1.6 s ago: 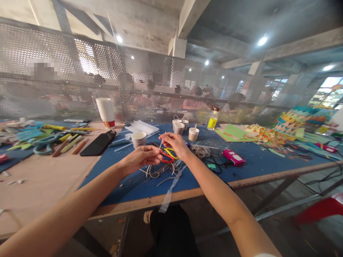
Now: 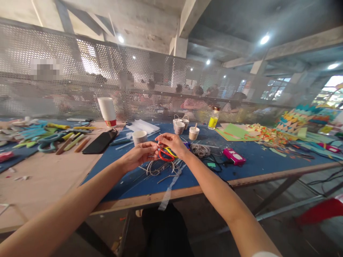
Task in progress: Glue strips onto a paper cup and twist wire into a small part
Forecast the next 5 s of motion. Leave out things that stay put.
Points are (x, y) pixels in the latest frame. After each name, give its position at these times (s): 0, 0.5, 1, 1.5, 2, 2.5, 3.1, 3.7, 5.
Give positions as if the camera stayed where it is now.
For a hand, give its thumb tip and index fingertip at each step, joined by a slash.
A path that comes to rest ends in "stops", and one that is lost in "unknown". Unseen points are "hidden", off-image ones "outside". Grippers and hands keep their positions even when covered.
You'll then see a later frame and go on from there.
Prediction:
red and yellow scissors: (167, 154) (167, 154) (167, 154) (167, 154) (164, 152) (167, 148) (165, 137) (159, 149) (163, 149)
short thin wire piece: (158, 143) (156, 145) (157, 145) (155, 140) (154, 139) (152, 137) (148, 136) (145, 132) (152, 137)
left hand: (157, 148)/(159, 147) (156, 149)/(157, 148) (157, 148)/(157, 148) (154, 144)/(155, 145) (153, 143)/(154, 144) (151, 141)/(152, 142) (148, 139)/(149, 138) (143, 134)/(143, 133) (152, 142)/(152, 140)
right hand: (160, 138)/(156, 140) (158, 140)/(154, 142) (157, 140)/(155, 141) (162, 141)/(165, 145) (168, 155)/(170, 151) (171, 152)/(175, 149) (164, 150)/(160, 143) (158, 148)/(160, 158) (158, 152)/(161, 159)

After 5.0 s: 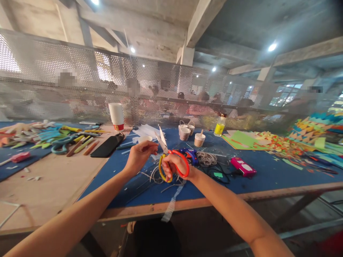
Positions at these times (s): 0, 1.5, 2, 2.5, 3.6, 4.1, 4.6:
short thin wire piece: (158, 143) (158, 142) (158, 147) (160, 147) (167, 144) (166, 147) (165, 148)
left hand: (158, 148)/(158, 146) (157, 146)/(157, 145) (157, 146)/(157, 147) (158, 147)/(158, 148) (159, 154)/(160, 152) (148, 160)/(151, 154) (162, 154)/(165, 153)
right hand: (164, 159)/(166, 167) (171, 154)/(176, 155) (169, 155)/(173, 152) (162, 140)/(161, 142) (180, 131)/(177, 132) (176, 133)/(173, 134) (170, 138)/(165, 138)

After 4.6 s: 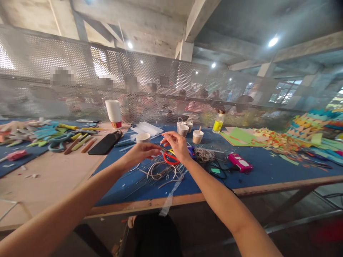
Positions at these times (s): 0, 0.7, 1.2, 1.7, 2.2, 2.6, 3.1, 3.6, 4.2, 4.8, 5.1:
short thin wire piece: (161, 145) (156, 148) (156, 149) (157, 149) (157, 149) (156, 146) (156, 147) (156, 147) (155, 145) (146, 131) (143, 130)
left hand: (159, 151)/(162, 150) (155, 153)/(156, 154) (154, 154)/(155, 155) (156, 152)/(157, 152) (157, 151)/(156, 151) (157, 148)/(156, 149) (155, 152)/(154, 152) (156, 151)/(156, 151) (153, 146)/(153, 147) (143, 143)/(136, 132) (143, 143)/(137, 133)
right hand: (166, 135)/(162, 135) (159, 148)/(158, 149) (159, 151)/(160, 152) (158, 148)/(158, 150) (157, 148)/(157, 150) (157, 146)/(157, 147) (158, 146)/(159, 147) (158, 145)/(157, 147) (158, 143)/(159, 145) (146, 126)/(146, 129) (143, 125)/(142, 128)

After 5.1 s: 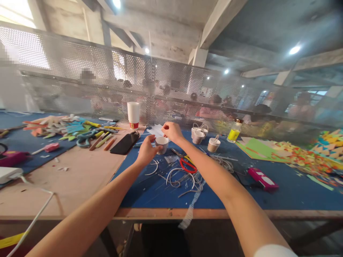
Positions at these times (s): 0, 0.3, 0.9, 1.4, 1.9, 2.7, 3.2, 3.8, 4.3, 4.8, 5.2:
red and yellow scissors: (186, 163) (186, 163) (186, 163) (186, 163) (186, 163) (185, 160) (192, 153) (180, 139) (182, 141) stops
short thin wire piece: (163, 133) (163, 135) (164, 134) (176, 140) (176, 154) (175, 152) (172, 149) (172, 150) (174, 151) stops
left hand: (162, 146)/(156, 135) (161, 146)/(157, 135) (161, 146)/(158, 137) (159, 142)/(158, 134) (175, 156)/(175, 155) (173, 154)/(173, 153) (170, 149)/(170, 148) (171, 151)/(171, 150) (172, 151)/(172, 150) (173, 153)/(172, 151) (174, 153)/(172, 151)
right hand: (163, 129)/(162, 132) (163, 131)/(163, 134) (165, 131)/(164, 133) (175, 132)/(175, 135) (179, 152)/(179, 154) (191, 167)/(195, 166) (196, 158)/(200, 160) (181, 142)/(185, 140) (185, 141)/(185, 143) (211, 159)/(213, 160) (206, 159)/(210, 162)

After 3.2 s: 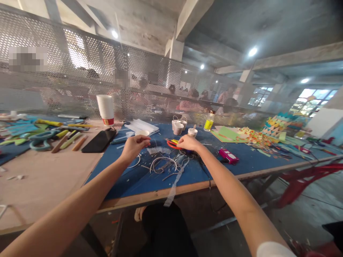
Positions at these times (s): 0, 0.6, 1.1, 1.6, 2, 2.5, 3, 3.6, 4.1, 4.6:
red and yellow scissors: (173, 143) (161, 132) (166, 135) stops
blue glue gun: (187, 147) (187, 147) (187, 147) (187, 147) (184, 144) (190, 140) (202, 146) (182, 156) (177, 153) (178, 159)
right hand: (176, 146)/(180, 148) (162, 135)/(166, 132) (166, 133)/(166, 135) (190, 146)/(191, 147) (185, 147)/(190, 149) (190, 143)/(191, 146) (202, 152)/(199, 153) (178, 159)/(179, 157) (171, 156)/(175, 156) (198, 153)/(199, 152)

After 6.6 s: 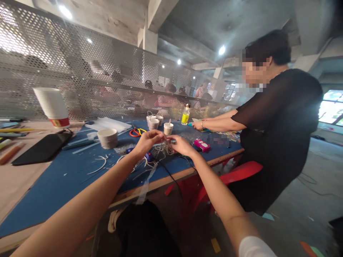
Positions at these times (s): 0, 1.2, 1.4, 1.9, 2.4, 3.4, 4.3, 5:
bundle of grey twine: (164, 148) (167, 151) (165, 152) (171, 158) (177, 163) (172, 161) (162, 164) (166, 154)
left hand: (165, 135)/(165, 137) (135, 115)/(137, 114) (139, 117)/(148, 118) (140, 143)/(146, 149) (174, 166)/(174, 161) (155, 153)/(161, 141) (141, 134)/(146, 138) (93, 132)/(105, 137)
right hand: (170, 144)/(166, 138) (180, 144)/(175, 136) (162, 152)/(159, 147) (189, 145)/(184, 153) (182, 150)/(173, 155) (181, 135)/(173, 139) (165, 160)/(164, 155) (175, 145)/(174, 144)

